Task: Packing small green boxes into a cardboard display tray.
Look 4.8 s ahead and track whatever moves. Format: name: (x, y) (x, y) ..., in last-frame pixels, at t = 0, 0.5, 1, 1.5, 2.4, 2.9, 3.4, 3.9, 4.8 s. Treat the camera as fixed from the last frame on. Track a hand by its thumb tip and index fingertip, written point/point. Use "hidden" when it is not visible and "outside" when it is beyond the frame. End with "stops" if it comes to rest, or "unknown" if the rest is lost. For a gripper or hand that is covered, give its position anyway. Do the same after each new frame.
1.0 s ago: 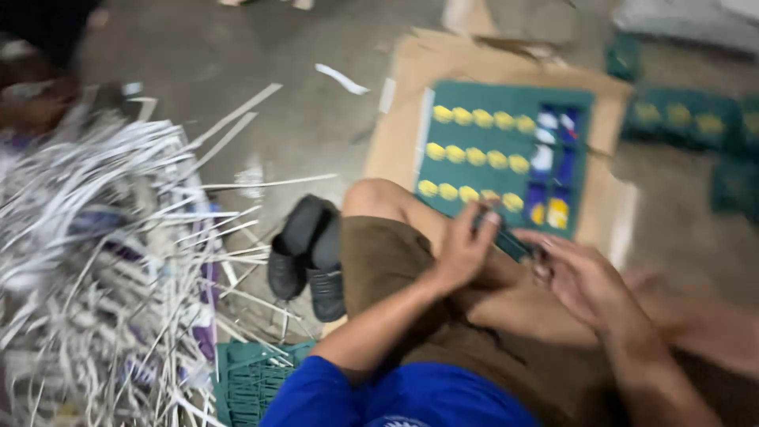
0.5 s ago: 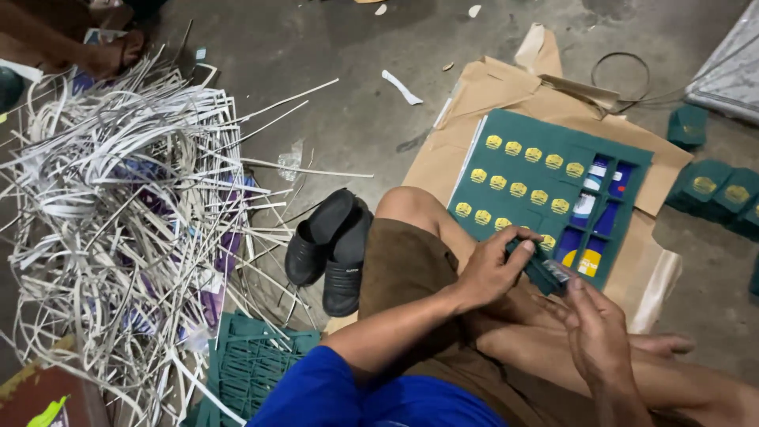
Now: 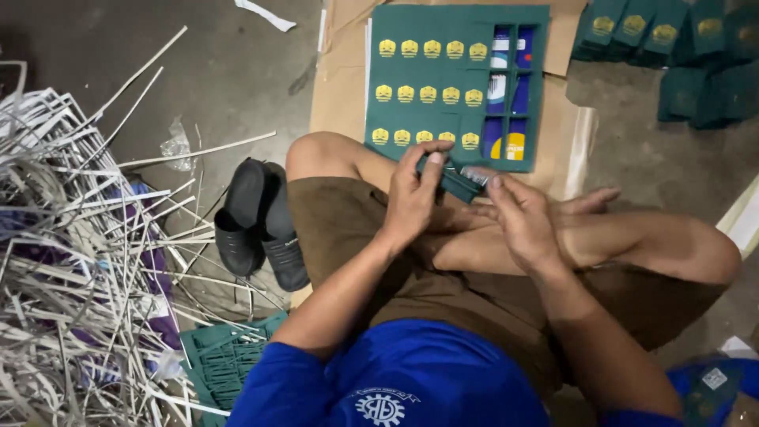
bundle of green cards: (453, 180) (457, 195) (440, 202) (465, 229) (445, 224) (459, 244) (458, 236) stops
green card with QR code: (474, 176) (482, 190) (501, 177) (496, 194) outside hidden hidden hidden hidden
left hand: (437, 157)/(447, 145) (440, 166)/(456, 160) (426, 171)/(442, 180) (473, 203)/(472, 206) (449, 195)/(451, 205) (462, 212)/(464, 221) (462, 207)/(464, 218) stops
right hand: (495, 180)/(473, 168) (510, 178)/(493, 182) (540, 165)/(512, 170) (518, 190)/(517, 178) outside (654, 52)/(655, 43) (575, 8)/(584, 2) (571, 6)/(582, 1) outside

